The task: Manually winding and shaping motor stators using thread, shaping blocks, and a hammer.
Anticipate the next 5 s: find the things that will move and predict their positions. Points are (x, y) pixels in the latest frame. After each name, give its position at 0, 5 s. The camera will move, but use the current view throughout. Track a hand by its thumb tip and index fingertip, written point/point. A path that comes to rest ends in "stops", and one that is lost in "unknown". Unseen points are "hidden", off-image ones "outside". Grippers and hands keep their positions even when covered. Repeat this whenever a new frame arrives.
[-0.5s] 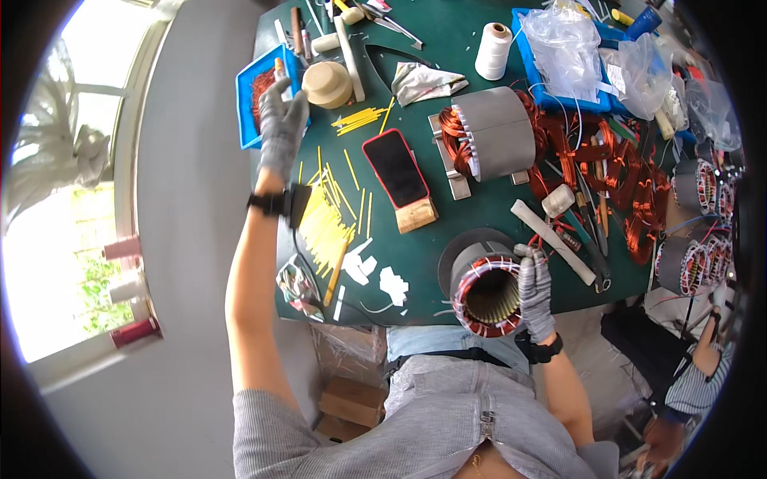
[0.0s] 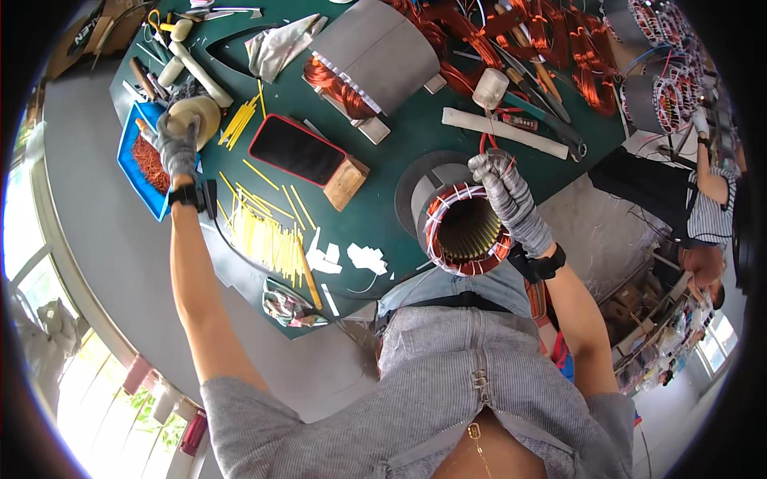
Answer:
beige round shaping block: (195, 120) (473, 224)
long white plastic shaping bar: (505, 132) (466, 170)
left hand: (196, 123)/(165, 118) (481, 264)/(484, 230)
right hand: (486, 178)/(478, 170) (511, 214)/(501, 195)

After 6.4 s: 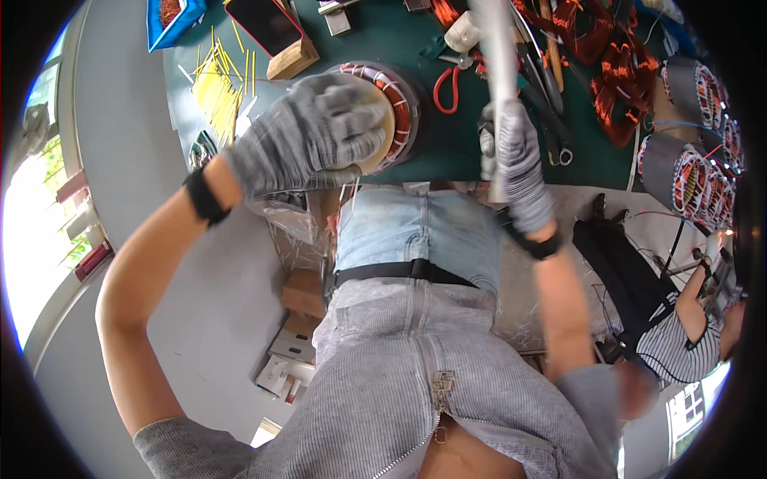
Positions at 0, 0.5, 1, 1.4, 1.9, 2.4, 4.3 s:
beige round shaping block: (366, 122) (357, 117) (354, 121) (351, 129) (341, 129) stops
stator with laced copper windings: (378, 114) (373, 109) (370, 113) (358, 112) (353, 98) (353, 98) (358, 115)
long white plastic shaping bar: (502, 81) (428, 85) (411, 109) (436, 67) outside outside (272, 72)
white-headed mallet with green handle: (473, 42) (473, 42) (473, 42) (473, 42) (473, 42) (481, 52) (434, 76)
left hand: (353, 168)/(384, 134) (358, 156)/(367, 118) (364, 135)/(364, 106) (339, 129)/(328, 92) outside outside (292, 78)/(293, 82)
right hand: (438, 168)/(442, 140) (460, 152)/(450, 129) (439, 146)/(447, 128) (458, 106)/(441, 122) (486, 74)/(485, 52) (503, 94)/(511, 78) (425, 146)/(437, 115)

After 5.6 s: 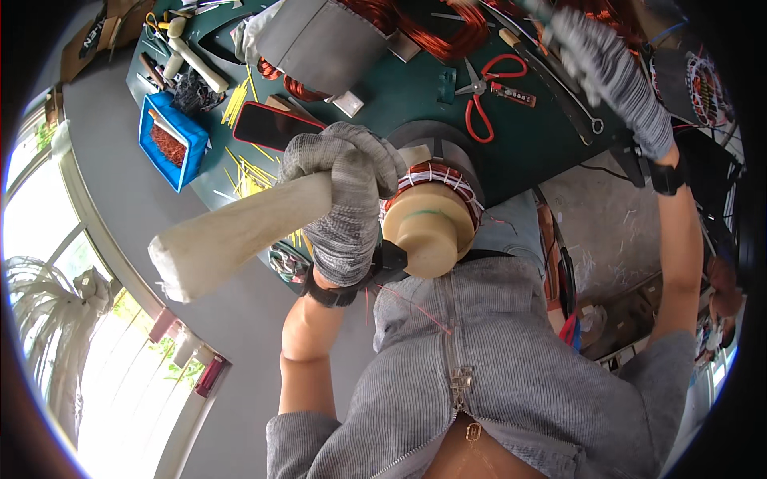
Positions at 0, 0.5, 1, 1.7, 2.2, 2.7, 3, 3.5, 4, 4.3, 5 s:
stator with laced copper windings: (434, 189) (434, 189) (434, 189) (428, 200) (449, 187) stops
long white plastic shaping bar: (312, 201) (335, 226) (376, 217) (340, 194) (281, 242) (307, 122) (343, 144) (352, 131) (472, 193) (482, 240) (336, 127)
white-headed mallet with green handle: (537, 10) (520, 15) (452, 138) (444, 129) (466, 75) (443, 105) (456, 77) (478, 18) (475, 120) (542, 87) (517, 132)
left hand: (365, 148)/(370, 163) (376, 188)/(382, 193) (441, 188)/(416, 198) (356, 196)/(350, 199) (302, 226)/(309, 232) (369, 76)/(374, 90) (434, 108)/(428, 120) (455, 131)/(444, 124) (483, 155)/(477, 144) (499, 191)/(511, 195) (367, 146)/(388, 113)
right hand: (578, 65)/(556, 29) (531, 34)/(518, 32) (499, 161)/(495, 131) (475, 190)/(471, 169) (485, 133)/(479, 123) (475, 150)/(471, 139) (508, 111)/(488, 86) (526, 92)/(509, 75) (506, 170)/(503, 157) (527, 161)/(527, 138) (527, 186)/(536, 168)

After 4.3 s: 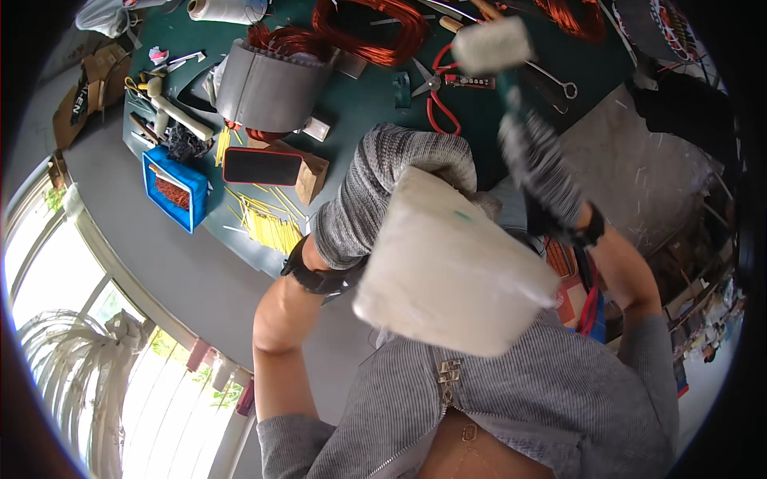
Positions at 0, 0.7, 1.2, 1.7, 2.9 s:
stator with laced copper windings: (392, 197) (392, 197) (392, 197) (392, 197) (369, 233)
long white plastic shaping bar: (441, 239) (245, 189) (231, 247) (166, 251) (386, 144)
white-headed mallet with green handle: (501, 66) (490, 117) (485, 119) hidden (416, 91)
left hand: (451, 189)/(465, 191) (268, 197)/(283, 163) (234, 230)/(234, 230) (154, 244)/(156, 203) (427, 239)/(353, 227)
right hand: (499, 146)/(492, 123) (508, 171)/(515, 150) (500, 159)/(507, 152) (325, 170)/(281, 119) (460, 159)/(447, 152)

